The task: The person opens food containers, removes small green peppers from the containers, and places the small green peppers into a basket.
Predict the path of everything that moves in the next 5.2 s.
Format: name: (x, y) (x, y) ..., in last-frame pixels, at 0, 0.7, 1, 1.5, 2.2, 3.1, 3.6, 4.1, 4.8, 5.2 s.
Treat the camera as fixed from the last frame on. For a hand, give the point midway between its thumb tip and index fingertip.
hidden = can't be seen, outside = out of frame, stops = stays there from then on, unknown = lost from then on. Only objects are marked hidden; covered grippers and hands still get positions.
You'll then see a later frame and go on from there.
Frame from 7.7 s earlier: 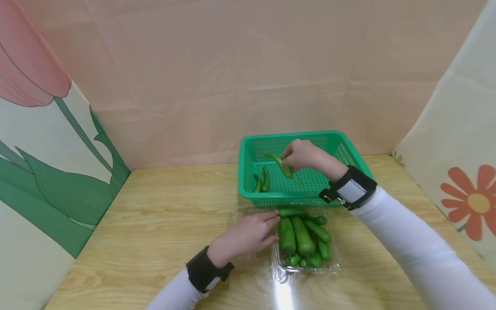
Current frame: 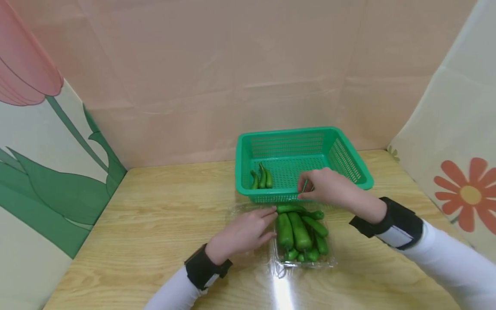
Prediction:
right hand: (312, 196) (321, 207) (322, 211) (323, 215) (325, 223) (330, 223) (332, 222) (332, 219) (337, 214) (335, 212)

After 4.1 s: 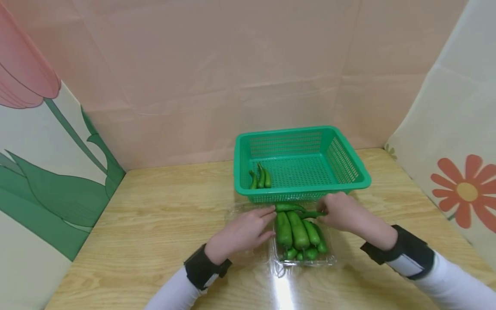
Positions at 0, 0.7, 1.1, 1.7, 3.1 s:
small green pepper: (312, 214) (314, 210) (312, 206) (302, 189) (276, 157)
right hand: (330, 217) (335, 213) (333, 210) (322, 195) (293, 158)

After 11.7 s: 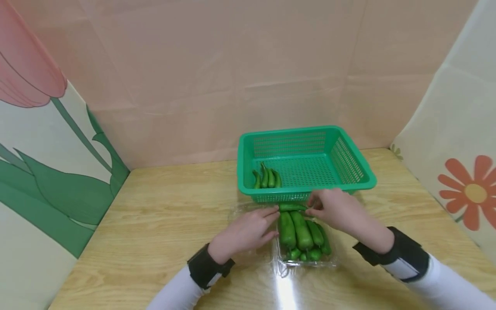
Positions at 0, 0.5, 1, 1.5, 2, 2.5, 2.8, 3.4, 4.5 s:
curved small green pepper: (315, 232) (315, 232) (315, 233) (315, 234) (317, 232) (319, 227) (320, 224) (321, 221) (315, 208)
right hand: (320, 211) (324, 226) (322, 231) (322, 231) (323, 228) (326, 224) (328, 223) (332, 220) (323, 204)

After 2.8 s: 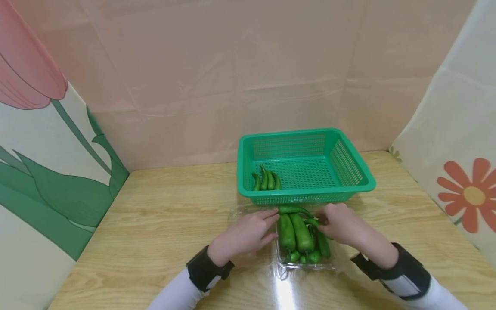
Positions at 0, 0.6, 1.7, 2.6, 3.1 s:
curved small green pepper: (319, 226) (320, 223) (314, 210) (298, 178) hidden
right hand: (328, 225) (332, 222) (323, 206) (310, 176) unknown

